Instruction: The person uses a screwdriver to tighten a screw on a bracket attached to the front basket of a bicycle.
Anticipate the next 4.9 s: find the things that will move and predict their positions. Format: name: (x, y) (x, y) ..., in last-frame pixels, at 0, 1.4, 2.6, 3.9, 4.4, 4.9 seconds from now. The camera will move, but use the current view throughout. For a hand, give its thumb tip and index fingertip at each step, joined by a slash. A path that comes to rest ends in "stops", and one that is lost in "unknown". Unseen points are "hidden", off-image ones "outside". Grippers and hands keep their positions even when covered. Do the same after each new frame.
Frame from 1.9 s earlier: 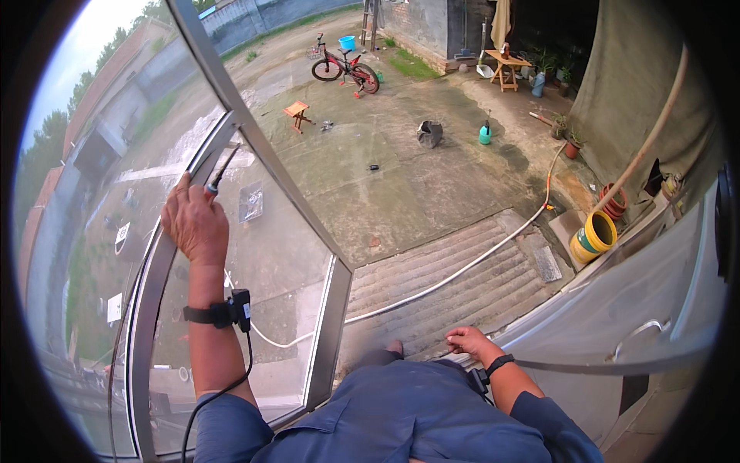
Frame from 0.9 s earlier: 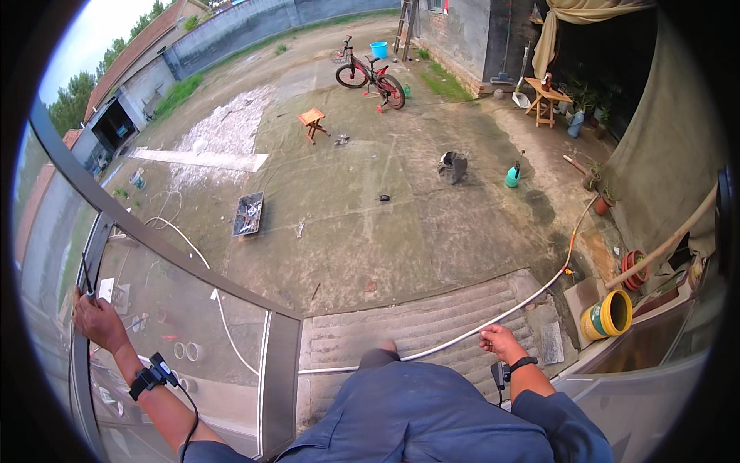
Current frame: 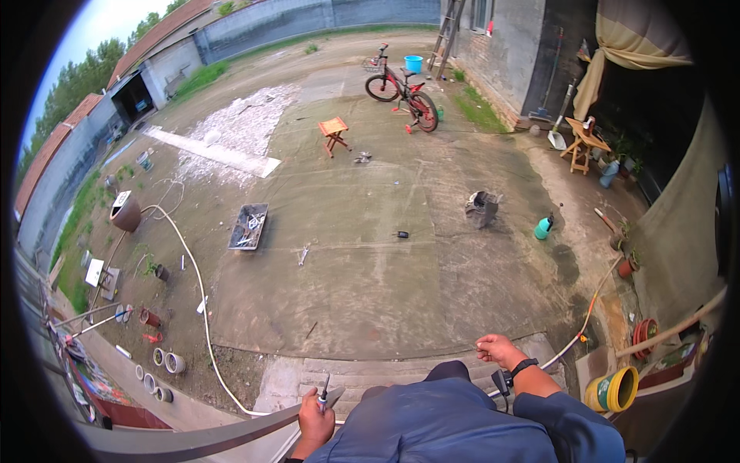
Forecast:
flag-pattern screwdriver: (323, 400) (381, 454) (331, 289) (326, 274) (325, 272) (329, 249)
black folding hex key set: (402, 234) (402, 234) (402, 234) (402, 241) (405, 253) (415, 217)
handful of small screws and nuts: hidden (479, 305) (443, 234) hidden hidden hidden
left hand: (324, 409)/(321, 399) (394, 454)/(385, 456) (339, 290)/(332, 294) (331, 275)/(327, 276) (332, 273)/(328, 275) (336, 248)/(332, 253)
right hand: (478, 345)/(476, 344) (472, 301)/(469, 303) (438, 229)/(436, 232) (407, 237)/(407, 246) (407, 249)/(408, 256) (415, 216)/(419, 220)

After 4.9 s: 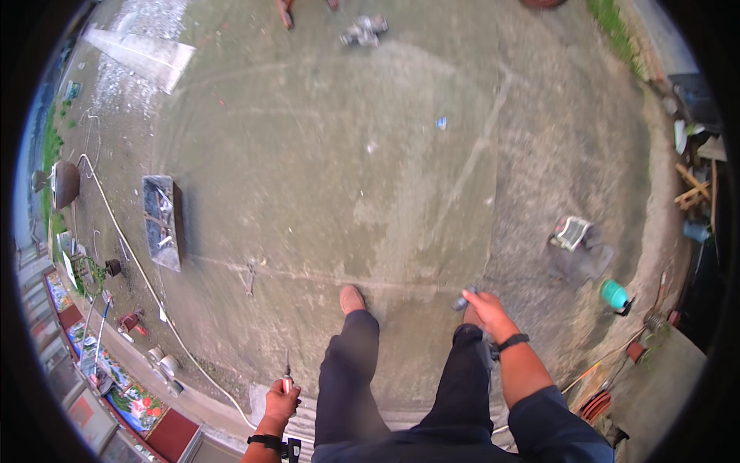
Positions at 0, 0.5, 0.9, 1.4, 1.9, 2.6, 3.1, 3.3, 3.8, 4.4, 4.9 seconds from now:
flag-pattern screwdriver: (287, 382) (203, 265) (162, 161) (238, 29) (263, 15) outside outside hidden hidden hidden outside
black folding hex key set: (465, 300) (550, 305) (527, 38) (442, 1) outside outside outside outside outside outside outside
orange woven folding stool: (303, 6) (303, 6) (303, 6) (303, 6) outside outside outside outside outside outside outside
left hand: (298, 388)/(292, 384) (218, 283)/(213, 284) (174, 171)/(176, 169) (246, 24)/(245, 31) (274, 8)/(276, 12) outside outside outside outside outside outside
right hand: (466, 292)/(469, 304) (554, 292)/(560, 308) (526, 25)/(542, 48) outside/(455, 11) outside outside unknown

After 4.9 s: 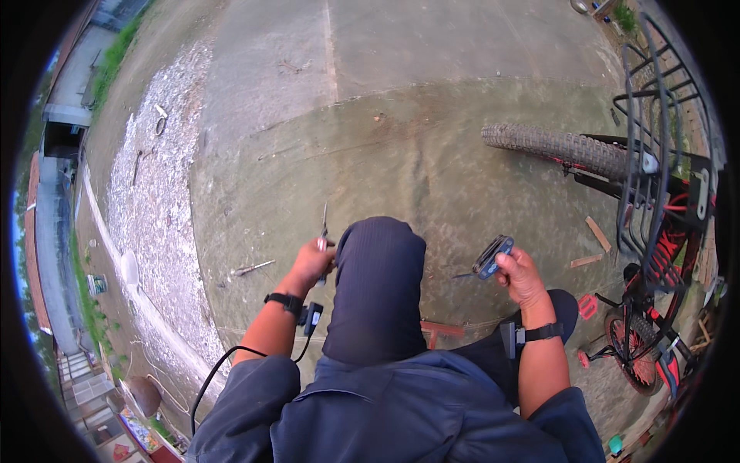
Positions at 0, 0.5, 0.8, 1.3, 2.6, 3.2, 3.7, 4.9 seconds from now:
flag-pattern screwdriver: (323, 242) (348, 267) (372, 297) (353, 327) (331, 275) (415, 148) (403, 118) hidden
black folding hex key set: (493, 257) (543, 284) (579, 331) (548, 303) (527, 295) (455, 207) (446, 198) (449, 193)
left hand: (339, 252)/(336, 246) (369, 287)/(355, 272) (375, 314)/(361, 296) (347, 345)/(351, 327) (363, 286)/(365, 255) (436, 135)/(428, 122) (420, 103)/(412, 98) unknown
right hand: (499, 256)/(492, 259) (559, 285)/(541, 290) (597, 338)/(581, 338) (565, 312)/(550, 314) (552, 299)/(544, 306) (457, 197)/(463, 214) (456, 195)/(460, 210) (458, 200)/(449, 207)

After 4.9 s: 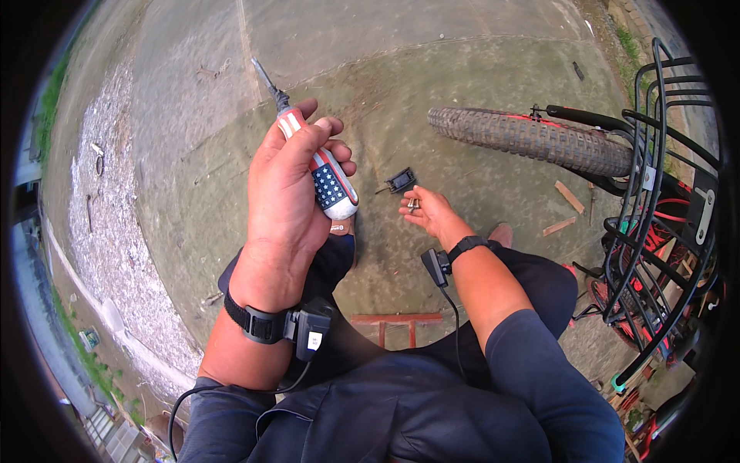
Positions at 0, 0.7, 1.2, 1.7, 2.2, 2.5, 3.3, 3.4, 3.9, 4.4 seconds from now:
flag-pattern screwdriver: hidden (332, 159) (300, 182) (417, 331) (705, 273) (715, 244) (709, 229) (709, 230) (692, 186) (696, 169)
handful of small screws and nuts: (413, 205) (394, 205) stops
right hand: (414, 187)/(405, 195) (440, 177)/(435, 174) (554, 259)/(538, 246) (683, 302)/(681, 285) (678, 201)/(674, 177) (690, 208)/(685, 187) (695, 205)/(698, 167) stops

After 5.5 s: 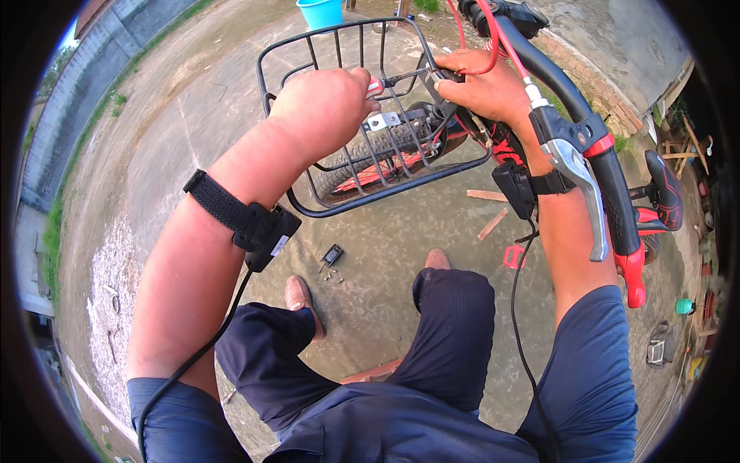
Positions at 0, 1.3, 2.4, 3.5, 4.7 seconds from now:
left hand: (370, 106)/(349, 96) (382, 86)/(350, 86) (380, 87)/(353, 86) (374, 85)/(349, 79) (372, 78)/(348, 79)

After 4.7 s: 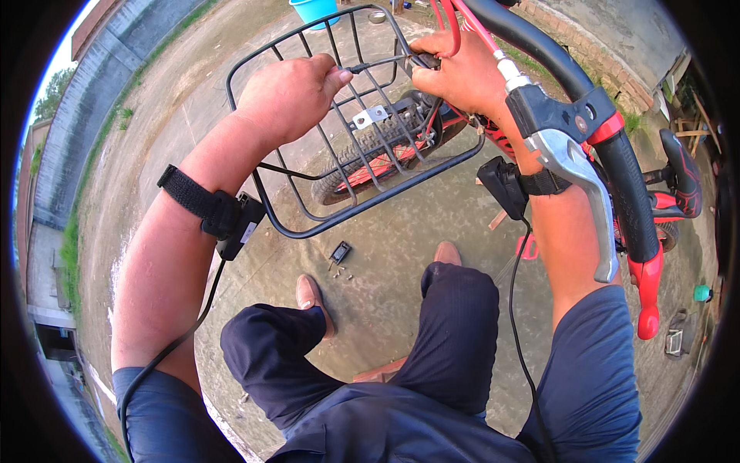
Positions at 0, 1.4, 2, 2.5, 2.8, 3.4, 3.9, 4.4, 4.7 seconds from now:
flag-pattern screwdriver: (347, 72) (350, 80) (211, 78) (299, 279) (316, 299) (257, 360) (316, 353) (390, 318) (485, 344)
left hand: (346, 74)/(325, 78) (358, 80)/(333, 100) (236, 88)/(221, 73) (302, 275)/(306, 284) (324, 296)/(327, 302) (261, 373)/(258, 366) (324, 378)/(311, 345) (380, 341)/(372, 303) (473, 393)/(454, 352)
right hand: (427, 73)/(421, 52) (424, 72)/(420, 52) (420, 76)/(427, 49) (502, 189)/(500, 178) (496, 260)/(496, 251) (525, 401)/(520, 398) (570, 404)/(560, 401) outside outside

